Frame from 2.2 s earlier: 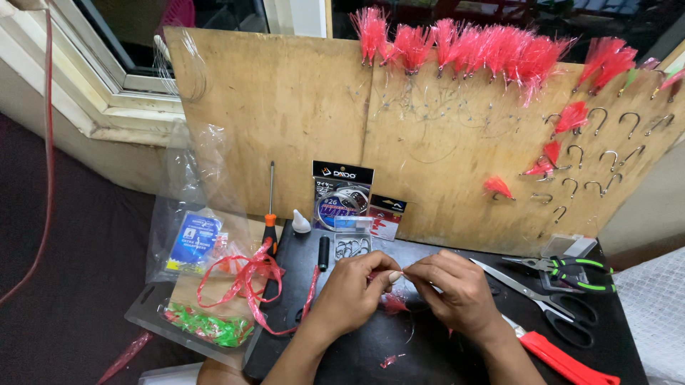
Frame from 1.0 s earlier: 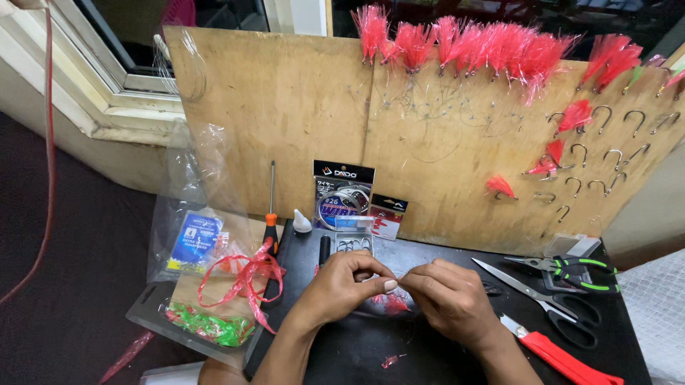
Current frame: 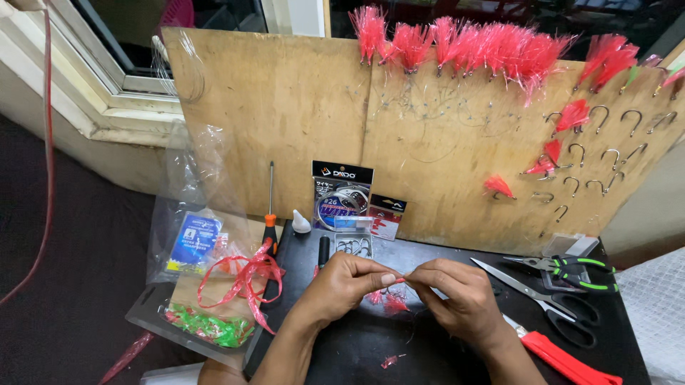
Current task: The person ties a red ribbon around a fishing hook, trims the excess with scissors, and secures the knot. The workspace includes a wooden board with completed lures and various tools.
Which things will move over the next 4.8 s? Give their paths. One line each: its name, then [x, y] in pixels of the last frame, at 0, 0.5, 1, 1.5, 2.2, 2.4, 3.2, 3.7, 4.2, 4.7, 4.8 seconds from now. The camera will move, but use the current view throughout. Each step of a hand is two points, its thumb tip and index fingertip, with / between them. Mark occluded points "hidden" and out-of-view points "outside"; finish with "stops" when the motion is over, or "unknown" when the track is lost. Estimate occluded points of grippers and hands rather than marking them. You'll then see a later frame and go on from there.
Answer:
fishing hook with red ribbon tuft: [397, 280] [394, 281] [395, 282] [384, 277] [390, 261] [389, 263] [393, 263] [407, 260] [415, 274] [424, 282] [425, 282]
left hand: [395, 281]/[403, 277] [401, 286]/[403, 280] [398, 281]/[396, 280] [401, 256]/[399, 255] [393, 241]/[393, 236] [394, 242]/[394, 238] [401, 249]/[401, 249] [410, 261]/[407, 263] [414, 273]/[412, 275] [419, 279]/[420, 284] [417, 277]/[424, 275]
right hand: [410, 280]/[410, 278] [408, 283]/[406, 282] [411, 281]/[403, 280] [412, 267]/[415, 250] [388, 271]/[395, 257] [388, 270]/[389, 263] [430, 261]/[431, 266] [443, 253]/[444, 256] [441, 254]/[443, 256] [414, 263]/[414, 265] [411, 269]/[410, 273]

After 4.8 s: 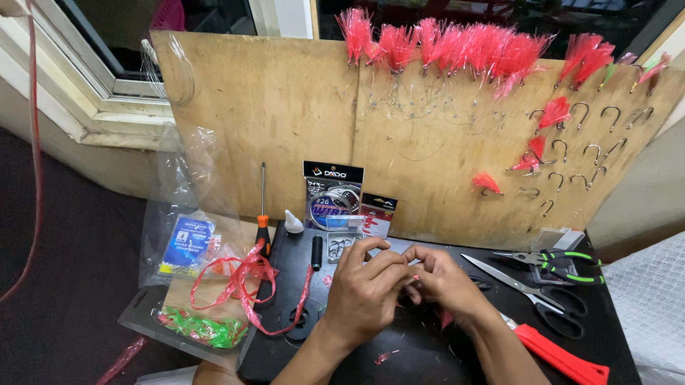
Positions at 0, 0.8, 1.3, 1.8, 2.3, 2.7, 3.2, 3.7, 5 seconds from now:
fishing hook with red ribbon tuft: [414, 278] [395, 260] [388, 259] [394, 261] [410, 281] [411, 283] [397, 269] [387, 262] [401, 275]
left hand: [406, 272]/[413, 271] [385, 257]/[391, 262] [383, 255]/[388, 256] [382, 257]/[389, 261] [394, 284]/[405, 279] [396, 276]/[410, 278] [391, 262]/[391, 264] [385, 253]/[386, 257] [395, 270]/[398, 271]
right hand: [401, 265]/[401, 270] [413, 266]/[406, 262] [389, 266]/[391, 263] [398, 275]/[397, 278] [423, 248]/[424, 258] [403, 261]/[405, 269] [400, 257]/[402, 265] [389, 266]/[392, 258] [395, 264]/[398, 274]

